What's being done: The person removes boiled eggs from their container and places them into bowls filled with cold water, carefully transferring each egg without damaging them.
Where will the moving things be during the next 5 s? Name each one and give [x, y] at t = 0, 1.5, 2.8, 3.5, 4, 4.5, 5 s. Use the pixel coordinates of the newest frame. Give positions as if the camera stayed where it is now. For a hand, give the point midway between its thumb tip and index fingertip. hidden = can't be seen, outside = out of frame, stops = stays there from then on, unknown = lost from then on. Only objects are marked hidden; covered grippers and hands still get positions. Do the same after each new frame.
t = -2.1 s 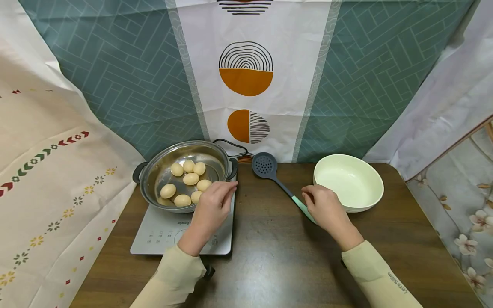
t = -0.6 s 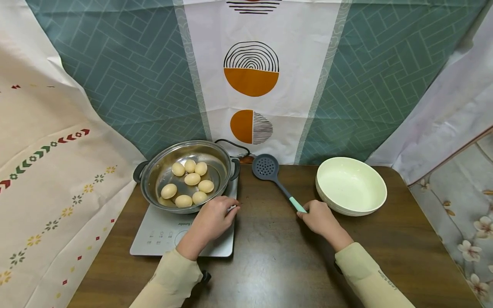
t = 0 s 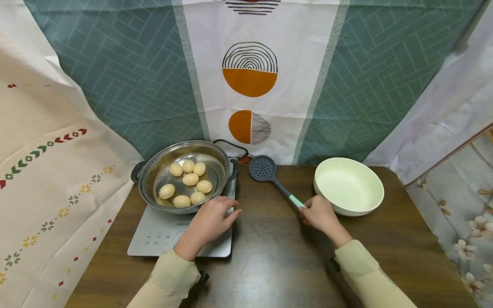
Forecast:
gray slotted spoon with mint handle: [280, 187] [263, 148] [248, 144] [244, 146] [241, 144] [230, 153] [230, 155]
left hand: [238, 209] [163, 154] [135, 173] [132, 176] stops
right hand: [299, 212] [294, 173] [282, 164] [278, 164] [274, 160] [265, 163] [255, 160]

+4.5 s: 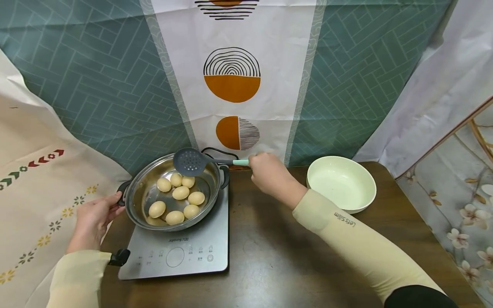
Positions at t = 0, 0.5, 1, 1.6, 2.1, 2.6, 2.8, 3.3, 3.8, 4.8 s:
gray slotted spoon with mint handle: [218, 162] [218, 163] [218, 167] [218, 171] [211, 183] [209, 189] [210, 187] [215, 179] [220, 175] [271, 152]
boiled egg: [188, 181] [188, 181] [188, 181] [186, 187] [184, 202] [179, 204] [182, 198] [187, 189] [191, 182] [241, 152]
boiled egg: [181, 193] [181, 193] [181, 193] [179, 199] [170, 205] [164, 217] stops
boiled egg: [163, 185] [163, 185] [163, 185] [163, 185] [151, 198] stops
boiled egg: [176, 180] [176, 180] [176, 180] [176, 180] [163, 190] stops
right hand: [254, 169] [244, 166] [242, 176] [241, 179] [238, 184] [240, 187] [243, 185] [248, 181] [258, 175] [309, 162]

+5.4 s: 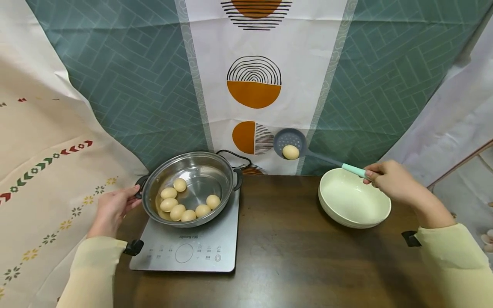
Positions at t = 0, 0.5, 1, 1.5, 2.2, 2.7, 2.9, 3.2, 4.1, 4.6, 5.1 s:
gray slotted spoon with mint handle: [322, 157] [356, 170] [377, 183] [383, 194] [385, 198] [387, 196] [388, 194] [387, 194] [373, 177] [333, 161] [282, 156]
boiled egg: [290, 152] [324, 160] [345, 171] [349, 182] [351, 190] [350, 190] [343, 194] [330, 195] stops
right hand: [361, 173] [397, 190] [418, 207] [425, 218] [428, 220] [433, 215] [433, 218] [432, 216] [415, 198] [374, 179] [325, 172]

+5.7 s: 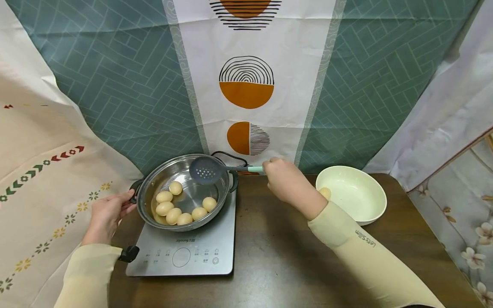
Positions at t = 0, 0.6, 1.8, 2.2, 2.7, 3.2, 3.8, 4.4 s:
gray slotted spoon with mint handle: [234, 169] [228, 179] [225, 195] [226, 193] [226, 189] [228, 184] [233, 178] [248, 170]
boiled egg: [210, 204] [210, 204] [203, 210] [201, 207] [192, 204] [196, 197] [200, 189] [215, 178]
right hand: [268, 175] [257, 176] [259, 190] [261, 187] [265, 183] [263, 182] [275, 176] [287, 172]

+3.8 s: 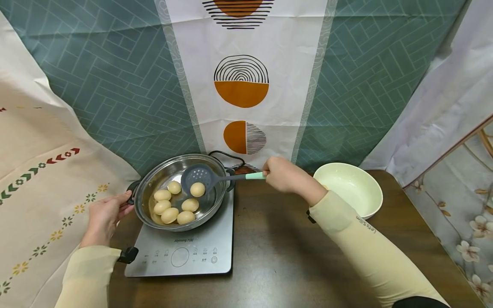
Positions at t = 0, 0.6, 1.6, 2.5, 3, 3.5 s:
gray slotted spoon with mint handle: [230, 177] [244, 169] [279, 160] [314, 165] [337, 168] [357, 175]
boiled egg: [197, 189] [212, 177] [248, 163] [281, 165] [303, 164] [323, 168]
right hand: [270, 175] [283, 171] [318, 166] [353, 176] [376, 181] [397, 191]

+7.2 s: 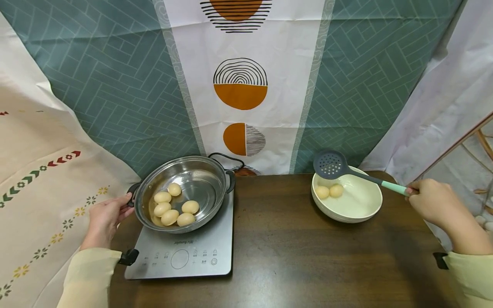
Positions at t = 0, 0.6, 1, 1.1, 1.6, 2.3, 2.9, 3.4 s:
gray slotted spoon with mint handle: [363, 176] [317, 161] [278, 163] [269, 163] [243, 163] [222, 182] [219, 193] [218, 198]
boiled egg: [190, 207] [190, 207] [190, 207] [190, 207] [190, 207] [190, 207] [186, 212] [181, 210]
right hand: [403, 191] [357, 174] [317, 174] [308, 174] [281, 173] [255, 188] [252, 198] [254, 200]

